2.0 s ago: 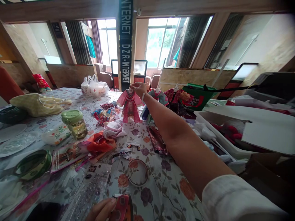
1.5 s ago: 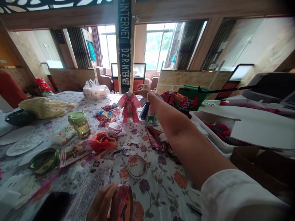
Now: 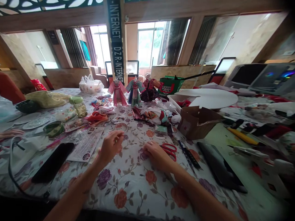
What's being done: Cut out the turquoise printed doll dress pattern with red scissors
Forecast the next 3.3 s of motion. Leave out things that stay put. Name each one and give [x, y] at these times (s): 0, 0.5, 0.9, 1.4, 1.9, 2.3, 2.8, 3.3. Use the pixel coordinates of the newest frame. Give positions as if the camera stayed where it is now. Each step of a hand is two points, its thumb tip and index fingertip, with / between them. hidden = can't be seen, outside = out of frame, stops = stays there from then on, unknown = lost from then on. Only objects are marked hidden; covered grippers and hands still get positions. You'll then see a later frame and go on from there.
left hand: [123, 136]/[126, 133] [144, 152]/[144, 148] [141, 145]/[139, 145] [111, 133]/[109, 133] [90, 141]/[87, 141] [93, 136]/[92, 136] [88, 132]/[89, 133] [104, 126]/[103, 128]
right hand: [146, 150]/[144, 156] [149, 147]/[149, 152] [148, 147]/[148, 150] [144, 154]/[141, 158] [143, 153]/[140, 156] [143, 153]/[141, 157] stops

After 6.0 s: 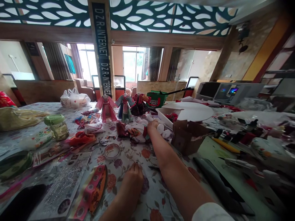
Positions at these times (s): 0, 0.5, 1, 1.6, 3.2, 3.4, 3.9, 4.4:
bare white miniature mannequin: [159, 128] [160, 126] [153, 128] [147, 134] [139, 132] [137, 132] [139, 134] [140, 135]
left hand: [137, 175]/[144, 167] [137, 177]/[144, 168] [136, 171]/[141, 170] [135, 162]/[138, 156] [136, 176]/[131, 148] [137, 175]/[132, 148] [136, 173]/[134, 150] [108, 136]/[108, 132]
right hand: [146, 124]/[148, 122] [153, 116]/[155, 115] [146, 144]/[145, 159] [131, 151]/[128, 150] unknown

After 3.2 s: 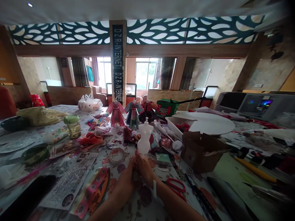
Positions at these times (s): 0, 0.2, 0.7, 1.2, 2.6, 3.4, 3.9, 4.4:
pink and orange packet: [94, 192] [94, 192] [94, 192] [94, 192] [94, 192] [94, 192] [104, 155] [95, 142]
roll of tape: [117, 156] [117, 156] [117, 156] [117, 156] [118, 154] [104, 149] stops
left hand: [138, 184]/[135, 154] [138, 183]/[136, 154] [138, 181]/[138, 156] [114, 139]/[114, 135] [124, 159]/[123, 156] [105, 163]/[109, 158] [106, 143]/[104, 142] [96, 130]/[95, 126]

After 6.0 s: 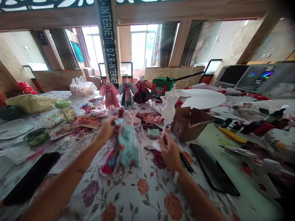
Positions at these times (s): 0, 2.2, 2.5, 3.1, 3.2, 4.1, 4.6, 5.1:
bare white miniature mannequin: [170, 106] [178, 102] stops
turquoise, white and pink printed fabric: [128, 141] [135, 154] stops
red, blue and orange printed fabric: [111, 163] [116, 169] stops
small green packet: [153, 133] [153, 133] [153, 133] [153, 129] [161, 121] [167, 128] stops
small dark tool: hidden hidden hidden hidden hidden [155, 139] [167, 136] hidden
left hand: [119, 122]/[120, 121] [125, 147]/[130, 147] stops
right hand: [160, 137]/[158, 134] [165, 120]/[166, 117] [167, 122]/[168, 119] [154, 128]/[153, 125] [160, 124]/[161, 120] [153, 139]/[152, 135] [166, 135]/[166, 132] [156, 149]/[158, 147]

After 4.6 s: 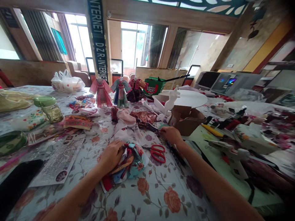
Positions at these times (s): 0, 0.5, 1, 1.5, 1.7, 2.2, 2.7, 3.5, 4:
turquoise, white and pink printed fabric: [136, 154] [135, 155] [136, 155] [121, 152] [121, 151] [130, 129] [125, 145] [124, 150] [126, 122]
red, blue and orange printed fabric: [116, 171] [116, 171] [115, 171] [107, 173] stops
red-handled scissors: [156, 153] [156, 153] [162, 147] stops
left hand: [123, 147]/[126, 148] [123, 148]/[126, 148] [122, 148]/[127, 147] [100, 141]/[103, 146] [97, 140]/[103, 138] [117, 143]/[118, 145] [104, 129]/[114, 135] [109, 156]/[112, 141] [106, 99]/[106, 97]
right hand: [160, 133]/[160, 130] [152, 147]/[153, 145] [162, 145]/[162, 146] [135, 134]/[136, 130] [131, 130]/[131, 126] [141, 101]/[141, 105] [118, 186]/[114, 195] [141, 150]/[137, 143] [151, 107]/[148, 112]

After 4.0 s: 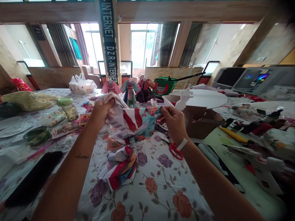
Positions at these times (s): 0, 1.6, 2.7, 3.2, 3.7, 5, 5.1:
turquoise, white and pink printed fabric: [135, 122] hidden [120, 117] [140, 142] [135, 149] [140, 151] [140, 149]
red, blue and orange printed fabric: [120, 167] [147, 110] stops
right hand: [160, 107]/[157, 112] [144, 107]/[144, 103] [138, 107]/[137, 112] [140, 95]/[139, 100] [148, 155]/[146, 146] [152, 145]/[154, 151] [156, 143]/[158, 150]

